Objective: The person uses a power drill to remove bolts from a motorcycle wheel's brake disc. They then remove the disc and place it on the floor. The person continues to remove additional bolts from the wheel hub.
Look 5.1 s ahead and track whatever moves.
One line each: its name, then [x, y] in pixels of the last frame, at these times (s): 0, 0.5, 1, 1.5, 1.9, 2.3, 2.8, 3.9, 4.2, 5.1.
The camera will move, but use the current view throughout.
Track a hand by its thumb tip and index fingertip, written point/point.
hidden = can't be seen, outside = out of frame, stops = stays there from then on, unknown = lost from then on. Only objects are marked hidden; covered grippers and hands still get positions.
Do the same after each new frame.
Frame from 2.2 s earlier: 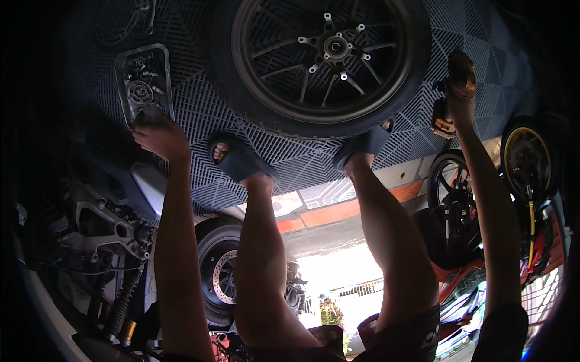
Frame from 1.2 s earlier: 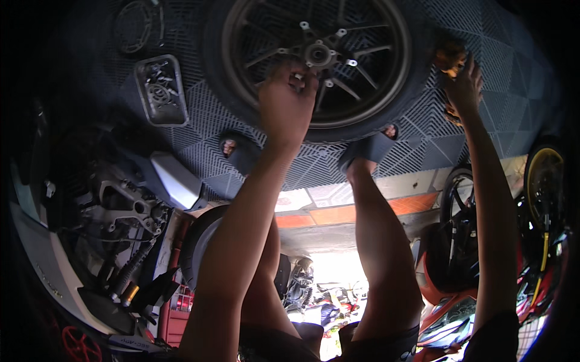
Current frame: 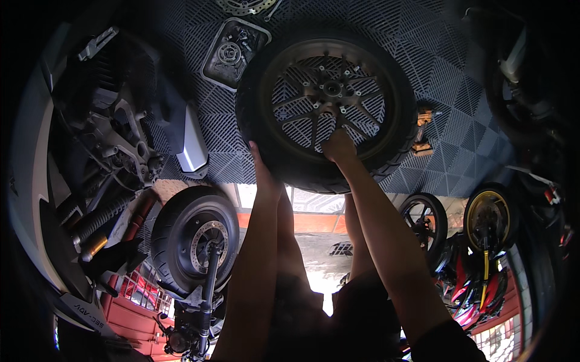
black tire on bronze spoked wheel: [326, 104] [318, 115] [410, 105] [424, 82] [404, 58] [431, 29] hidden hidden hidden hidden
left hand: [253, 144]/[269, 134] [324, 137]/[271, 133] [407, 98]/[370, 92] [397, 70]/[371, 79] outside/[341, 12] [380, 35]/[378, 64] outside unknown
right hand: [325, 141]/[337, 134] [326, 152]/[315, 157] [428, 127]/[405, 123] [430, 98]/[409, 105] [444, 33]/[408, 48] [450, 66]/[420, 66] unknown

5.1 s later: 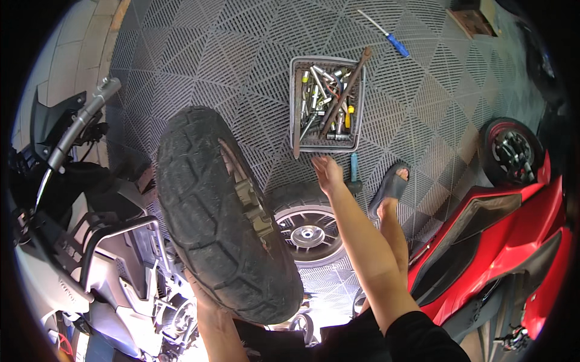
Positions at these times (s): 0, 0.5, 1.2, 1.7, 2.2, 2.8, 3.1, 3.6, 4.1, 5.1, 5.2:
black tire on bronze spoked wheel: [228, 215] [215, 161] [215, 122] [246, 126] [248, 105] stops
gray plastic basket of tools: [326, 104] [351, 73] [362, 43] stops
flat steel tire lever: [297, 118] [297, 118] [297, 118] [297, 118] [380, 70] [357, 77] [309, 111] [271, 158] [282, 127] [280, 124] [281, 120]
left hand: [184, 261]/[205, 238] [174, 199]/[204, 184] [163, 179]/[191, 156] [212, 200]/[229, 187] [212, 178]/[228, 165] [248, 180]/[251, 184] [289, 159]/[298, 156] [229, 156]/[220, 150] [234, 163]/[203, 146] stops
right hand: [329, 150]/[319, 152] [392, 107]/[388, 111] [338, 137]/[334, 154] [364, 195]/[366, 190] [393, 68]/[387, 59] [372, 90]/[375, 93] [293, 123]/[289, 126] [298, 170]/[306, 165] [285, 137]/[298, 148] [285, 127]/[308, 141] [286, 127]/[311, 141]

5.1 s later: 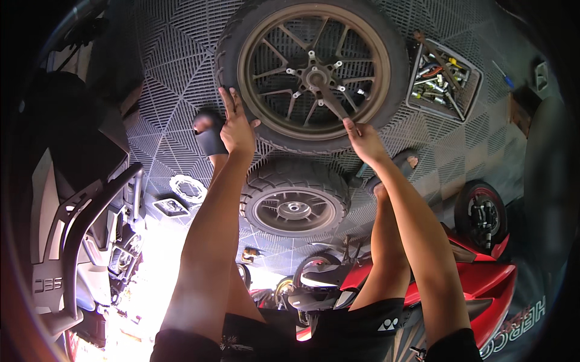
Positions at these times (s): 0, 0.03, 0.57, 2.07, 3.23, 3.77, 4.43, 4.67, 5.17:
black tire on bronze spoked wheel: [313, 72] [313, 72] [313, 72] [313, 72] [313, 82] [410, 261] [459, 239] [478, 146] [361, 106]
flat steel tire lever: [335, 106] [337, 103] [335, 97] hidden [389, 250] [475, 278] [405, 252] [397, 250] [385, 250]
left hand: [258, 121]/[233, 90] [257, 120]/[233, 89] [253, 114]/[233, 86] [176, 239]/[177, 233] [317, 109]/[299, 103] [350, 158]/[317, 156] [390, 117]/[389, 127] [473, 39]/[458, 63] [224, 111]/[254, 99]
right hand: [346, 118]/[355, 139] [347, 118]/[357, 140] [345, 107]/[359, 129] [417, 185]/[406, 170] [383, 218]/[386, 235] [458, 275]/[445, 288] [387, 264]/[382, 275] [381, 255]/[380, 266] [373, 252]/[371, 266]

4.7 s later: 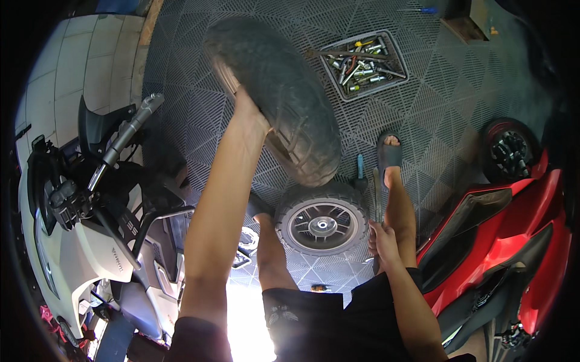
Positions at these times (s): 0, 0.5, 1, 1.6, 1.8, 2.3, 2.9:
black tire on bronze spoked wheel: [275, 100] [264, 125] [251, 132] [246, 134] stops
flat steel tire lever: [373, 208] [368, 213] [349, 215] [270, 137] [268, 141] [266, 138] [277, 131]
left hand: [251, 64]/[280, 68] [228, 163]/[246, 152] [218, 172]/[234, 168] [261, 166]/[233, 172] stops
right hand: [371, 221]/[375, 233] [366, 223]/[370, 236] [354, 224]/[355, 235] [277, 143]/[282, 143] [275, 147]/[281, 148] [266, 142]/[273, 140] [280, 136]/[299, 140]

